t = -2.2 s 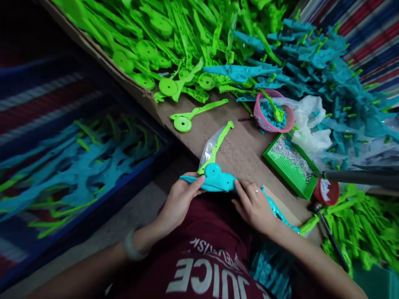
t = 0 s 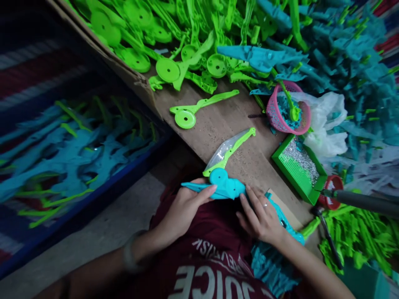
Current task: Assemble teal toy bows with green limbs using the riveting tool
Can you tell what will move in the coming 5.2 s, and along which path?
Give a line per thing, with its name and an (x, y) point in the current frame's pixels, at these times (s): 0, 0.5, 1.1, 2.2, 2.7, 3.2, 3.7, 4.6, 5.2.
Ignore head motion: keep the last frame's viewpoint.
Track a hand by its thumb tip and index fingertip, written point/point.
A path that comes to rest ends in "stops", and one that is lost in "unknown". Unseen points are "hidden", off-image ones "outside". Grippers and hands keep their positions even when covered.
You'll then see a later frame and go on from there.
teal toy bow with green limbs: (243, 190) (270, 209) (266, 201) (284, 226) (282, 227) (275, 217) (267, 205) (268, 200) (268, 202)
grey corded riveting tool: (368, 203) (368, 203) (368, 203) (368, 203) (368, 203) (368, 203) (368, 203) (352, 178) (349, 172)
left hand: (217, 186)/(219, 181) (226, 188)/(222, 185) (261, 214)/(288, 224) (283, 239)/(302, 236) (280, 239)/(295, 234) (276, 235)/(290, 229) (281, 250)/(300, 249) (261, 214)/(268, 213) (260, 213)/(268, 214)
right hand: (239, 212)/(239, 197) (278, 230)/(287, 216) (282, 248)/(289, 240) (301, 245)/(300, 236) (281, 254)/(280, 243) (275, 246)/(277, 239) (373, 247)/(382, 237) (343, 167)/(347, 159) (339, 162)/(340, 160)

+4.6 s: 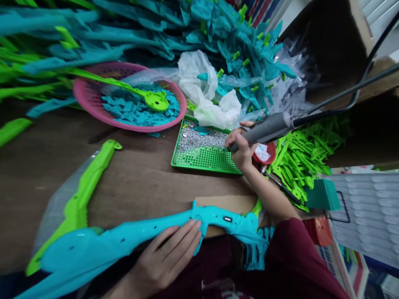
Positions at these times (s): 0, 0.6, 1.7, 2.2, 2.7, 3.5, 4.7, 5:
teal toy bow with green limbs: (195, 221) (194, 224) (194, 221) (188, 224) (194, 224) (196, 224) (188, 226) (187, 218)
grey corded riveting tool: (265, 131) (258, 129) (251, 256) (254, 256) (283, 174) (285, 141) (277, 132) (276, 132)
left hand: (185, 253)/(201, 237) (182, 254)/(201, 238) (182, 257)/(198, 243) (182, 257)/(198, 247) (183, 258)/(202, 240) (183, 254)/(201, 236) (216, 277)/(230, 256) (222, 227)/(224, 221)
right hand: (236, 135)/(241, 121) (231, 132)/(237, 126) (174, 269)/(189, 234) (174, 270)/(186, 241) (232, 169)/(227, 153) (251, 145)/(254, 135) (261, 136)/(256, 130) (248, 136)/(251, 126)

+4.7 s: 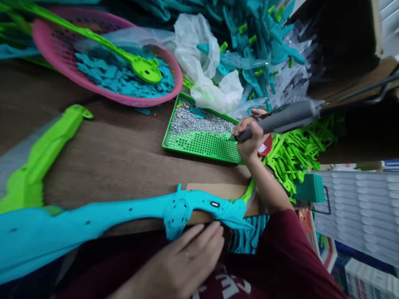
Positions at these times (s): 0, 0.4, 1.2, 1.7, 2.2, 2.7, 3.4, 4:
teal toy bow with green limbs: (178, 212) (177, 204) (197, 217) (197, 217) (185, 205) (182, 207) (179, 211) (172, 215)
grey corded riveting tool: (281, 120) (279, 122) (287, 119) (263, 113) (268, 118) (277, 111) (289, 119) (275, 118)
small teal cover piece: (197, 112) (197, 112) (210, 162) (217, 207) hidden hidden hidden hidden
left hand: (205, 262)/(220, 242) (215, 214)/(217, 208) (214, 160)/(208, 162) (220, 202)/(216, 207) (213, 214)/(217, 209) (218, 218)/(216, 208) (224, 148)/(217, 133) (211, 238)/(222, 221)
right hand: (264, 123)/(258, 117) (249, 122)/(252, 113) (257, 122)/(252, 111) (239, 122)/(244, 117) (240, 123)/(245, 119) (251, 114)/(250, 101) (265, 120)/(264, 112) (251, 121)/(250, 117)

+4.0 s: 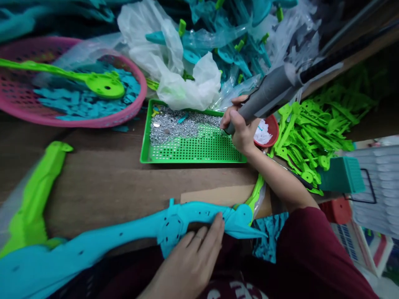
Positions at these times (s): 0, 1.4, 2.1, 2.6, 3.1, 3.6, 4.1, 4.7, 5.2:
teal toy bow with green limbs: (172, 227) (168, 232) (170, 231) (174, 234) (168, 235) (165, 236) (171, 245) (183, 246) (200, 258)
grey corded riveting tool: (265, 97) (322, 158) (276, 87) (305, 213) (282, 131) (269, 84) (253, 83) (326, 232) (364, 182)
left hand: (212, 250)/(223, 229) (218, 231)/(231, 220) (233, 232)/(239, 225) (232, 234)/(241, 231) (234, 228)/(244, 222) (241, 235)/(249, 226) (239, 232)/(249, 229) (237, 236)/(252, 237) (241, 270)/(250, 264)
right hand: (230, 110)/(234, 104) (206, 205)/(202, 177) (218, 103)/(220, 100) (191, 260)/(194, 212) unknown

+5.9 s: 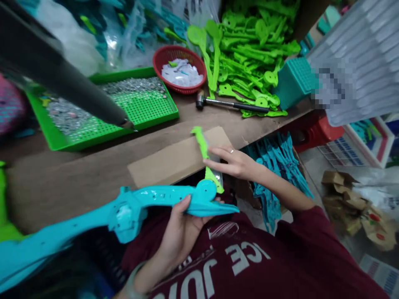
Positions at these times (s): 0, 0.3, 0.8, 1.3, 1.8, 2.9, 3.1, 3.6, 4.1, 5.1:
teal toy bow with green limbs: (126, 214) (139, 206) (128, 201) (119, 210) (73, 216) (25, 216) (10, 221) outside (13, 214) (6, 208)
grey corded riveting tool: (65, 83) (65, 83) (65, 83) (65, 83) (65, 83) hidden (120, 89) (155, 87) (181, 86) hidden
left hand: (192, 192)/(208, 191) (188, 197)/(207, 196) (179, 190)/(196, 188) (194, 199)/(194, 192) (187, 187)/(194, 183) (187, 175)/(201, 177) (182, 176)/(201, 174) (176, 177)/(195, 171) (180, 176)/(200, 177) (188, 172)/(200, 179)
right hand: (216, 164)/(201, 162) (225, 182)/(218, 183) (211, 225)/(203, 198) (194, 166)/(183, 174) (196, 164)/(198, 159) (42, 68)/(47, 49) (115, 150)/(109, 114) unknown

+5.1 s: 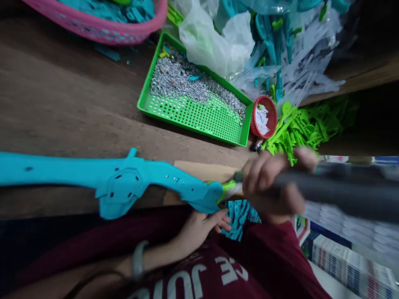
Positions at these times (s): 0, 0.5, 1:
teal toy bow with green limbs: (122, 186) (127, 204) (120, 199)
grey corded riveting tool: hidden (296, 282) (336, 208)
left hand: (230, 209)/(227, 217) (231, 215)/(227, 218) (228, 230)/(227, 227)

